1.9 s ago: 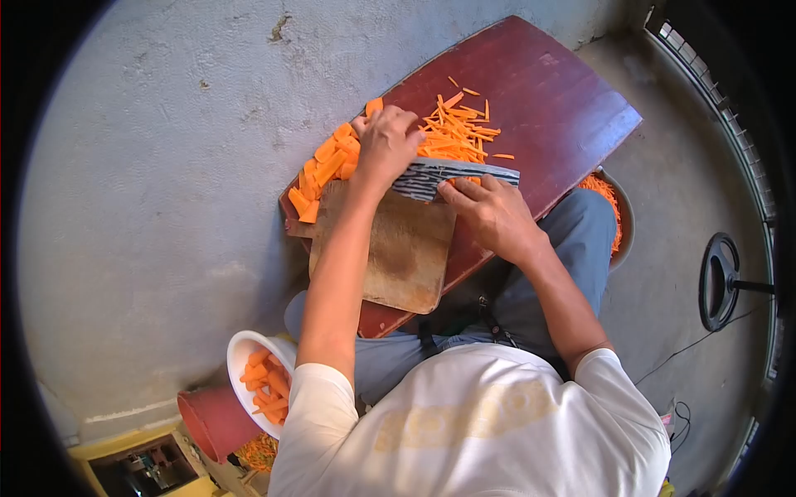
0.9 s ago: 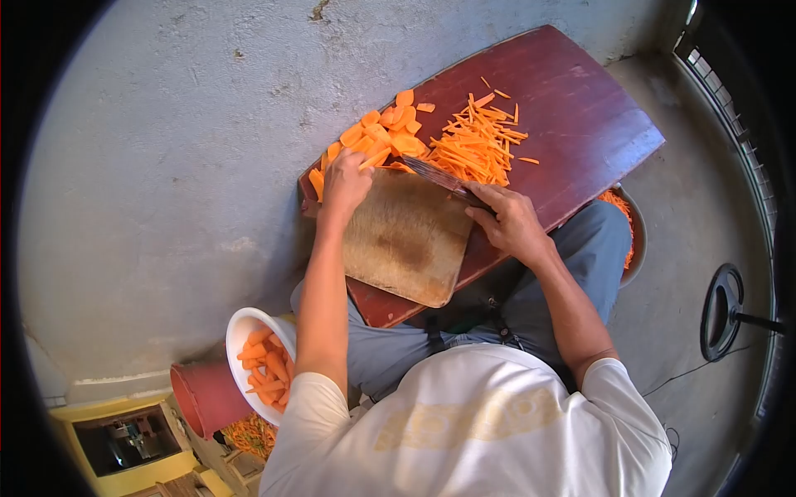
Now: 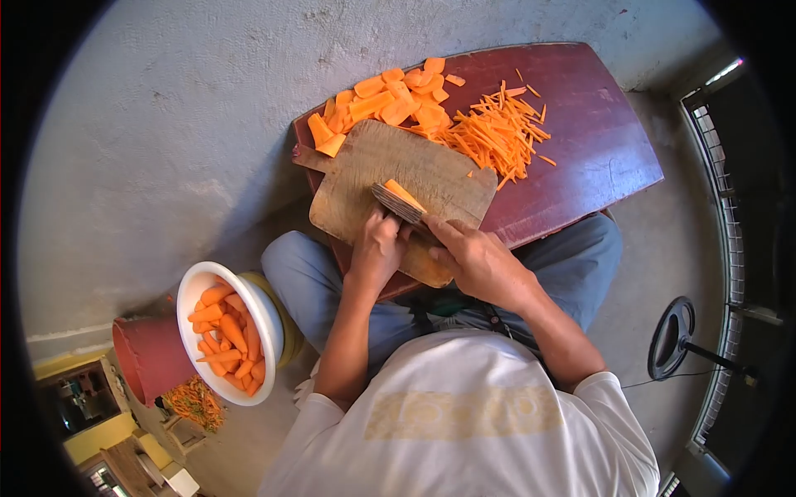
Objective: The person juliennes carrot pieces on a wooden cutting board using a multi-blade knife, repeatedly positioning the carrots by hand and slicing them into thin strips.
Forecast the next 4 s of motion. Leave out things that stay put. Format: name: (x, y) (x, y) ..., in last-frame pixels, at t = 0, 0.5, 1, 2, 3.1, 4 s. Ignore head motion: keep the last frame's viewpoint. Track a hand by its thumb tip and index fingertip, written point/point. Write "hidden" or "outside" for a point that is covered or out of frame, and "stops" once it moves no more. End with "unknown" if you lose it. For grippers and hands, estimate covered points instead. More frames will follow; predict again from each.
dark-bladed kitchen knife: (408, 210) (421, 210) (410, 204) (411, 206) (393, 201) (405, 216)
right hand: (436, 251)/(429, 211) (448, 259)/(445, 220) (433, 245)/(430, 210) (434, 244)/(429, 211) (414, 232)/(409, 204) (427, 248)/(423, 221)

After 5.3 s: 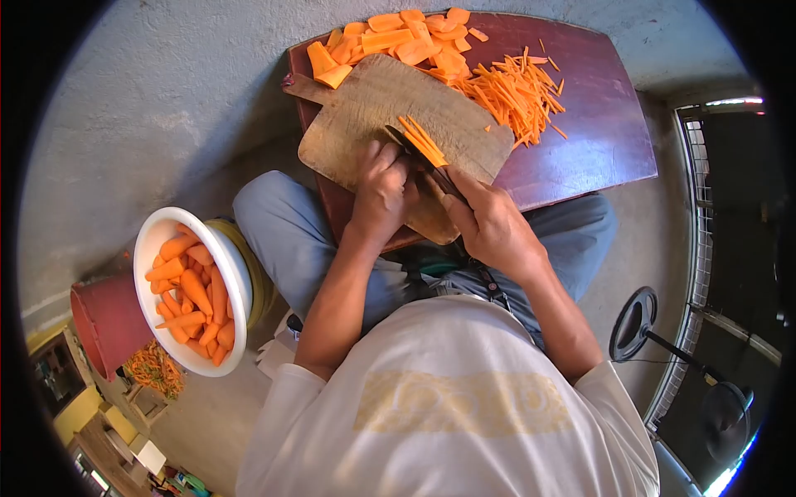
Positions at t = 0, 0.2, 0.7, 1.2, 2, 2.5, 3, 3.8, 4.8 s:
dark-bladed kitchen knife: (420, 159) (420, 162) (430, 167) (522, 119) (482, 186) (466, 172) (446, 163) (447, 168) (442, 172)
flat carrot slice: hidden hidden hidden (446, 62) (438, 158) (437, 156) stops
left hand: (408, 172)/(415, 163) (407, 172)/(413, 165) (366, 152)/(366, 149) (443, 71)/(441, 57) (441, 183)/(443, 163) (443, 178)/(447, 162) (431, 180)/(442, 165) (428, 182)/(437, 166) (425, 188)/(435, 169)
right hand: (449, 203)/(446, 177) (447, 206)/(443, 180) (467, 194)/(459, 171) (539, 150)/(530, 133) (494, 215)/(491, 182) (493, 220)/(488, 187) (472, 211)/(470, 176) (473, 217)/(470, 185) (465, 222)/(468, 196)

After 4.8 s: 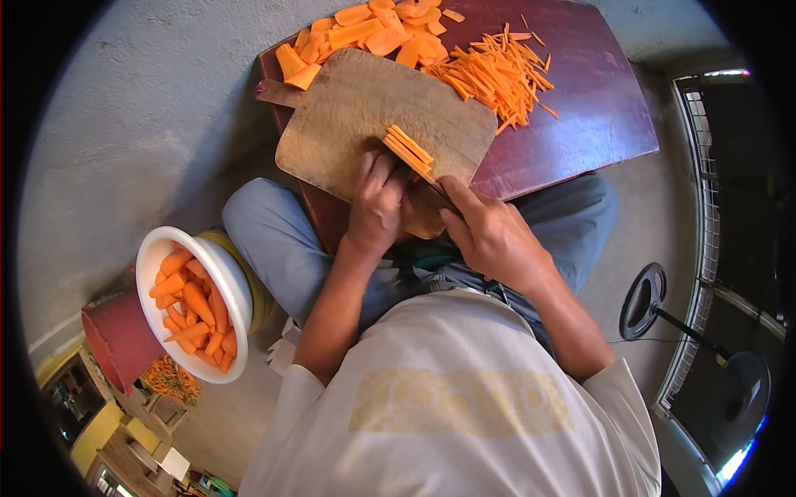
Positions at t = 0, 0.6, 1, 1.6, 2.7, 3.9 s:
dark-bladed kitchen knife: (417, 168) (415, 171) (408, 167) (410, 171) (505, 76) (546, 86)
flat carrot slice: (408, 150) (408, 151) (407, 150) (408, 151) (511, 62) hidden
left hand: (405, 184)/(414, 163) (405, 188)/(411, 167) (404, 191)/(409, 169) (410, 192)/(411, 168) (418, 156)/(412, 154) (502, 62)/(499, 53)
right hand: (445, 219)/(446, 191) (444, 221)/(446, 194) (437, 213)/(432, 180) (438, 221)/(436, 195) (522, 103)/(521, 81) (579, 110)/(558, 87)

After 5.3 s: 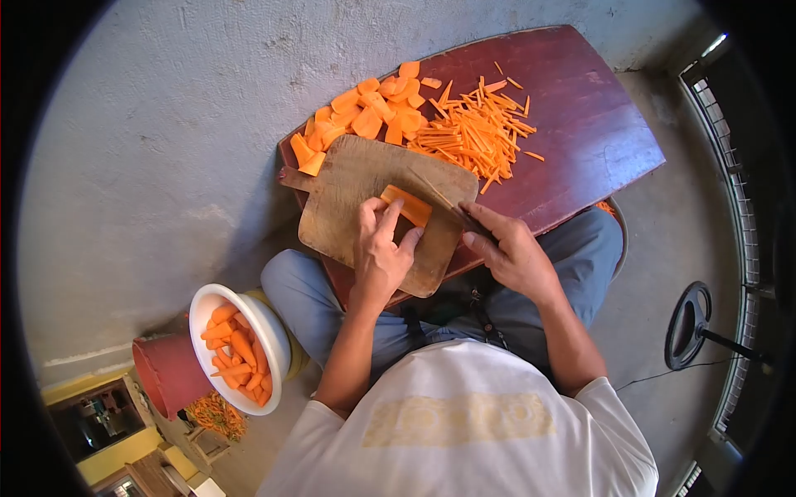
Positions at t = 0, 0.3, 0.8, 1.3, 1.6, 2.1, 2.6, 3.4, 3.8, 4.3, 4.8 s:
dark-bladed kitchen knife: (445, 203) (419, 215) (413, 206) (403, 201) (399, 204) (406, 218) (393, 209) (391, 214) (388, 212) (391, 218) (405, 226)
left hand: (416, 230)/(401, 200) (419, 230)/(415, 202) (419, 222)/(414, 204) (417, 225)/(412, 209) (413, 225)/(410, 211) (405, 227)/(409, 215) (403, 235)/(407, 220) (404, 235)/(406, 219) (404, 238)/(407, 222) (401, 239)/(402, 225) (370, 218)/(369, 216)
right hand: (467, 236)/(462, 204) (450, 270)/(443, 225) (437, 246)/(438, 225) (432, 241)/(426, 209) (430, 242)/(423, 213) (435, 252)/(427, 220) (417, 245)/(414, 218) (416, 250)/(413, 224) (414, 247)/(410, 223) (418, 254)/(418, 234) (434, 247)/(429, 224)

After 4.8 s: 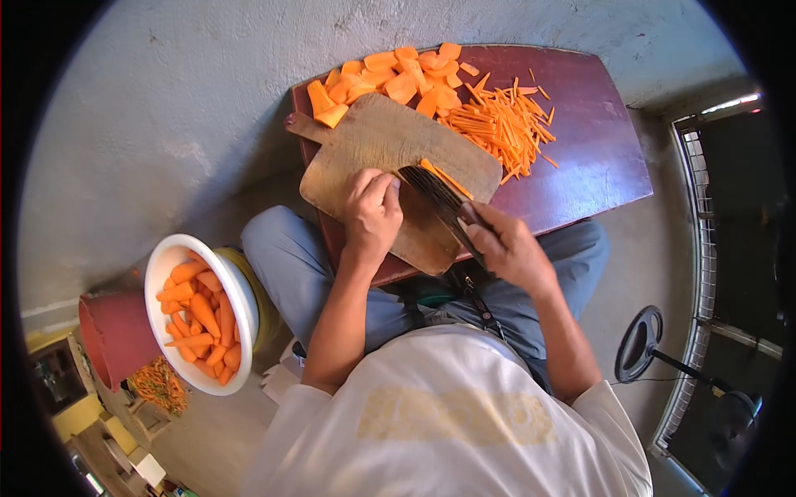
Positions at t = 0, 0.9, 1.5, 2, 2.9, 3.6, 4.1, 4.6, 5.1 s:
dark-bladed kitchen knife: (439, 199) (497, 181) (449, 207) (444, 206) (439, 195) (444, 206) (431, 199) (433, 207) (430, 211)
short carrot slice: hidden (409, 110) (431, 197) (432, 196) (434, 194) (431, 192) (429, 194) stops
left hand: (394, 184)/(394, 182) (406, 113)/(398, 94) (433, 217)/(436, 197) (426, 220)/(436, 202) (435, 215)/(436, 201) (426, 215)/(435, 203) (417, 220)/(434, 204) (413, 225)/(429, 204) (410, 223)/(426, 202)
right hand: (469, 225)/(463, 201) (513, 223)/(509, 199) (469, 256)/(465, 222) (469, 257)/(468, 225) (468, 242)/(464, 216) (463, 244)/(460, 214) (458, 247)/(455, 218) (459, 253)/(457, 223) (452, 251)/(449, 221)

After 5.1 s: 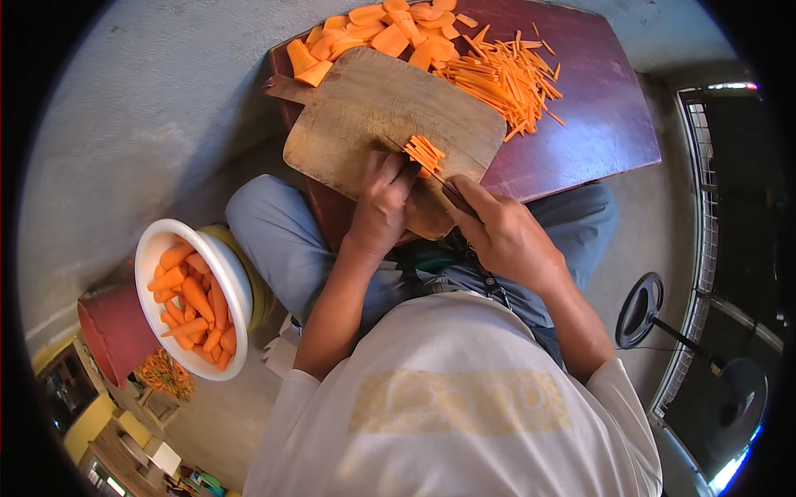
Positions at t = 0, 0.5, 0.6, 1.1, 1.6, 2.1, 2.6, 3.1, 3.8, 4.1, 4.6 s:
dark-bladed kitchen knife: (428, 171) (422, 166) (428, 175) (419, 170) (421, 182) (425, 178) (505, 93) (490, 137) (469, 146) (498, 133) (477, 156)
small carrot slice: hidden hidden hidden hidden hidden hidden hidden (381, 34) (438, 149) stops
left hand: (406, 185)/(424, 161) (409, 186)/(420, 163) (408, 186)/(419, 163) (410, 188)/(416, 169) (408, 189)/(411, 175) (389, 168)/(389, 162) (386, 52)/(381, 38) (389, 37)/(385, 28) (440, 164)/(440, 140) (439, 165)/(444, 134) (441, 175)/(442, 152)
right hand: (454, 215)/(450, 182) (452, 215)/(448, 181) (453, 217)/(449, 183) (449, 218)/(445, 183) (450, 225)/(445, 193) (461, 217)/(456, 190) (526, 132)/(516, 118) (509, 182)/(505, 162) (491, 190)/(486, 161) (517, 189)/(515, 156) (501, 199)/(496, 165)

